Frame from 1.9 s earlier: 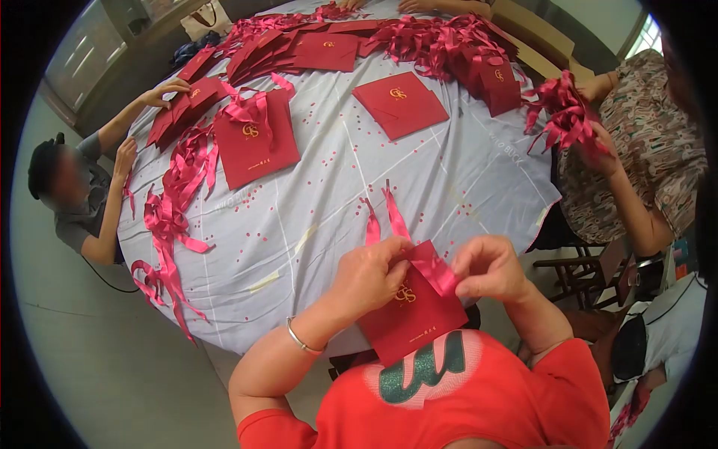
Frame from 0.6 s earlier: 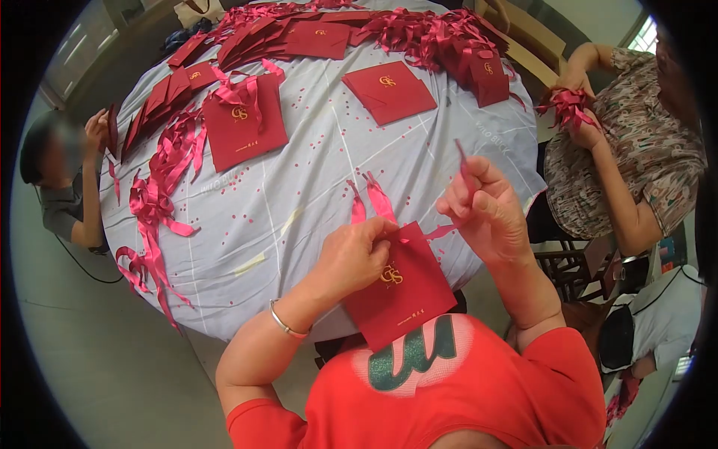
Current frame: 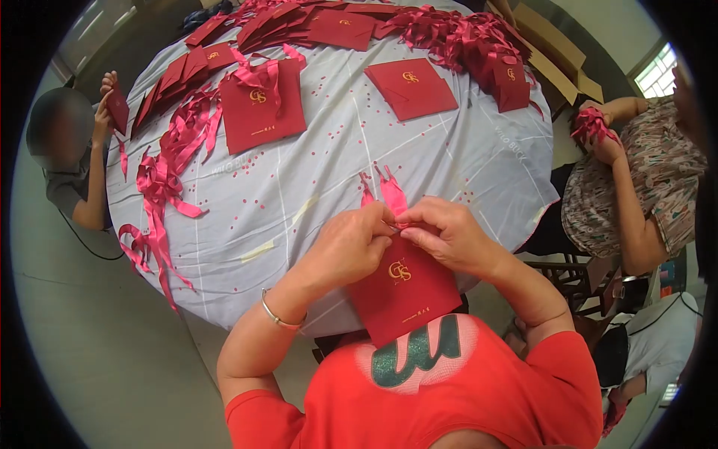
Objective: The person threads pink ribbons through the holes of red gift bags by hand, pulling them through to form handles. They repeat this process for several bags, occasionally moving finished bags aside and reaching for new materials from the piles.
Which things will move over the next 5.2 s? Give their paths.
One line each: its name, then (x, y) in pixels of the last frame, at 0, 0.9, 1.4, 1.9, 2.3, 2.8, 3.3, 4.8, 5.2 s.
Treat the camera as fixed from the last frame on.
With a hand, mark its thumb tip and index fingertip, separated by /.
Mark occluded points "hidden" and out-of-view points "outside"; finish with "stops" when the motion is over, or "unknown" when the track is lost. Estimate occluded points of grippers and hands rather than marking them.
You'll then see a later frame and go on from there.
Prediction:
pink satin ribbon: (401, 218) (412, 222) (410, 225) (405, 224) (395, 221) (421, 273) (414, 273) (405, 264) (403, 261)
left hand: (381, 235)/(388, 223) (363, 241)/(374, 242) (367, 241)/(372, 245) (365, 241)/(373, 245) (359, 242)/(370, 247) (378, 249)/(372, 244) (377, 254)/(369, 246) (392, 259)/(404, 238) (391, 258)/(387, 250)
right hand: (407, 229)/(405, 220) (415, 233)/(413, 224) (395, 248)/(397, 242) (393, 252)/(391, 248) (383, 243)/(383, 239) (386, 221)/(382, 214) (388, 247)/(372, 242) (375, 211)/(371, 200) (372, 202)/(370, 193)

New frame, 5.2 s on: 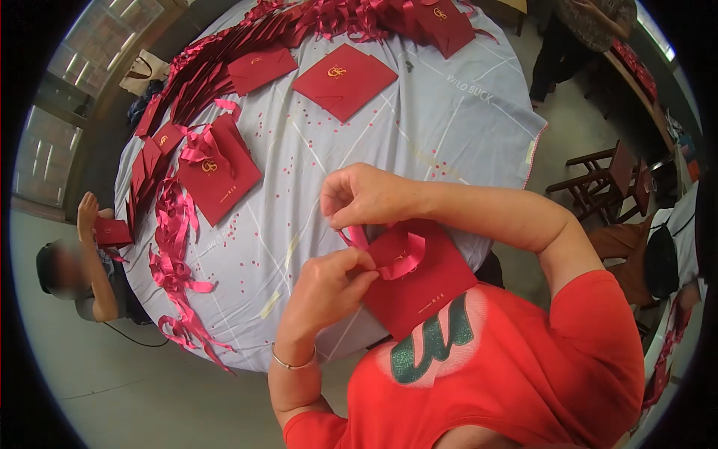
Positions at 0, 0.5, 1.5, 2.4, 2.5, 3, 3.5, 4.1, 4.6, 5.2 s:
red gift bag with gold logo: (415, 276) (415, 272) (191, 170) (214, 193) stops
pink satin ribbon: (393, 267) (359, 218) (155, 118) (189, 160) stops
red gift bag with gold logo: (344, 82) (344, 82) (344, 82) (347, 100) (339, 100) (361, 244) (380, 262) (388, 269) (379, 261) (385, 269)
left hand: (374, 273)/(367, 268) (372, 278)/(362, 266) (202, 232)/(197, 230) (255, 216)/(251, 208) (259, 215)/(258, 208) (281, 229)/(273, 211) (322, 228)/(316, 212) (368, 241)/(349, 242) (358, 240)/(342, 237) (362, 245)/(345, 246)
right hand: (335, 228)/(330, 220) (328, 165)/(329, 158) (177, 117)/(176, 110) (299, 95)/(315, 72) (282, 86)/(310, 66) (287, 209)/(311, 200) (313, 204)/(305, 197) (338, 36)/(333, 31) (323, 29)/(318, 14) (349, 37)/(335, 30)

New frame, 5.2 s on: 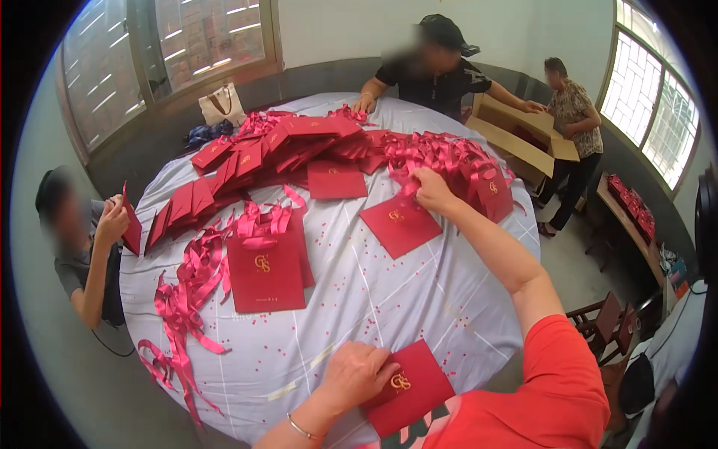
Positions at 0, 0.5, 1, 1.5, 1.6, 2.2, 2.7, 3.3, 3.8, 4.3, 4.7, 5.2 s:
red gift bag with gold logo: (405, 388) (405, 398) (408, 401) (397, 401) (398, 401) (392, 402) (393, 402) (392, 401) (395, 399) stops
pink satin ribbon: (408, 186) (400, 213) (419, 305) (429, 330) (433, 338) (405, 359) (402, 370) (397, 359) (420, 348) (418, 356) (411, 361) (410, 356)
pink satin ribbon: hidden hidden (420, 294) (415, 311) stops
pink satin ribbon: hidden hidden (445, 259) (449, 275) stops
left hand: (396, 366)/(382, 364) (396, 370)/(391, 363) (398, 370)/(394, 356) (388, 368)/(381, 360) (389, 367)/(382, 360) (381, 368)/(380, 366) (383, 382)/(391, 359) (387, 371)/(385, 368) (385, 368)/(390, 363) (387, 369)/(399, 368) stops
right hand: (421, 189)/(412, 177) (417, 211)/(407, 198) (436, 301)/(416, 297) (449, 328)/(430, 309) (445, 344)/(427, 321) (419, 359)/(417, 357) (419, 356)/(412, 352) (420, 355)/(411, 346) (424, 349)/(424, 343) (418, 360)/(417, 354) (412, 365)/(411, 360) (413, 373)/(410, 368)

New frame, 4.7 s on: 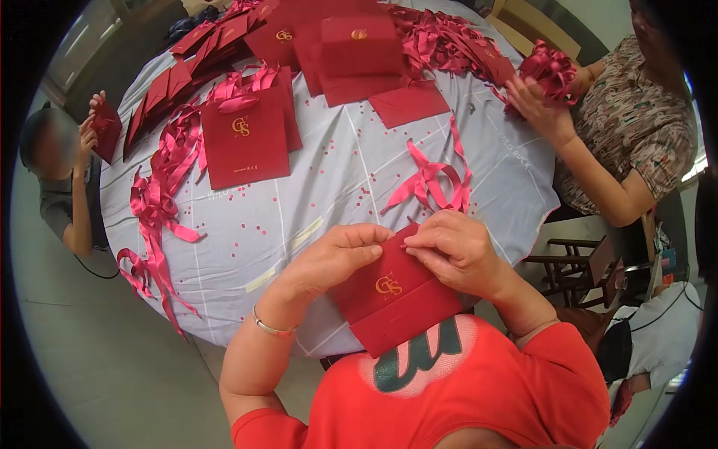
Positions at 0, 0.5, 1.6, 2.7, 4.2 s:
red gift bag with gold logo: (395, 292) (395, 291) (406, 301) (405, 299) (397, 301)
pink satin ribbon: (415, 242) (412, 237) (433, 265) (418, 233) (386, 240)
left hand: (382, 248)/(400, 245) (381, 250)/(399, 246) (401, 262)/(381, 252) (400, 256)/(391, 246) (358, 256)/(380, 247)
right hand: (415, 249)/(415, 241) (414, 260)/(412, 252) (391, 254)/(378, 255) (418, 203)/(418, 212) (401, 252)/(400, 243)

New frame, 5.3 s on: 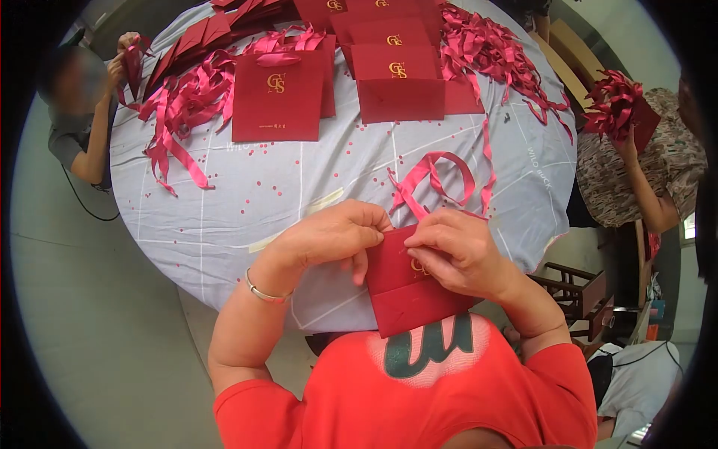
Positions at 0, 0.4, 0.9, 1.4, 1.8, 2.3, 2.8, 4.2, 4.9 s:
red gift bag with gold logo: (420, 281) (417, 281) (418, 286) (425, 285) (429, 288) (431, 286) (441, 294) stops
pink satin ribbon: (420, 222) (414, 227) (414, 225) (416, 240) (423, 241) (417, 254) (430, 234) (433, 235) (426, 238)
left hand: (382, 237)/(388, 243) (383, 238)/(391, 244) (374, 244)/(388, 249) (392, 252)/(391, 242) (393, 256)/(387, 249) (391, 254)/(389, 245) (406, 282)/(413, 259) (406, 276)/(419, 256) (404, 282)/(417, 260)
right hand: (415, 249)/(415, 240) (409, 250)/(408, 245) (394, 254)/(401, 250) (415, 226)/(406, 225) (401, 247)/(381, 247) (399, 246)/(387, 230) (421, 199)/(410, 194) (425, 208)/(424, 202) (421, 203)/(417, 197)

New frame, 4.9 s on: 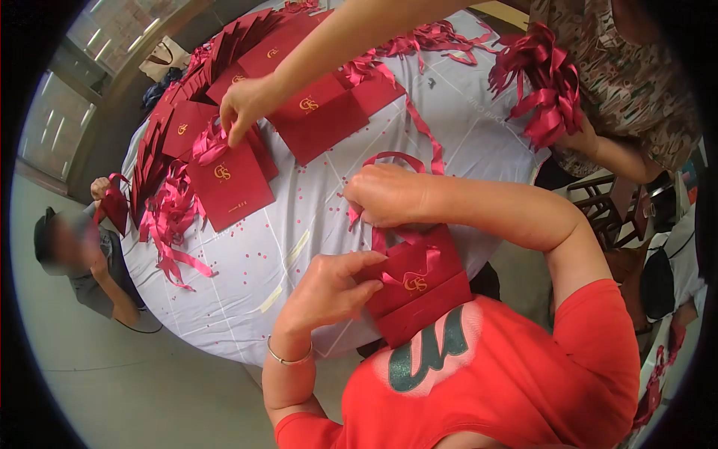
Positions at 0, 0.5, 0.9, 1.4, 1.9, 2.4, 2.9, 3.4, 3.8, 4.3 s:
red gift bag with gold logo: (415, 285) (424, 296) (426, 300) (428, 304) (426, 303) (405, 299) (383, 303) stops
pink satin ribbon: (393, 238) (399, 239) (389, 249) (386, 254) (387, 252) (375, 239) (368, 231) (379, 231) (374, 233) (380, 232)
left hand: (375, 287)/(381, 264) (385, 292)/(390, 272) (386, 293)/(389, 271) (389, 296)/(393, 274) (388, 292)/(390, 268) (361, 283)/(367, 264) (351, 271)/(364, 257) (353, 274)/(363, 252) (382, 307)/(384, 296) (378, 306)/(388, 287)
right hand: (372, 210)/(367, 207) (384, 209)/(394, 202) (382, 227)/(392, 220) (387, 223)/(393, 220) (374, 236)/(381, 231) (363, 219)/(367, 223) (355, 208)/(349, 203) (368, 198)/(372, 197) (366, 208)/(365, 211) (374, 205)/(377, 203)

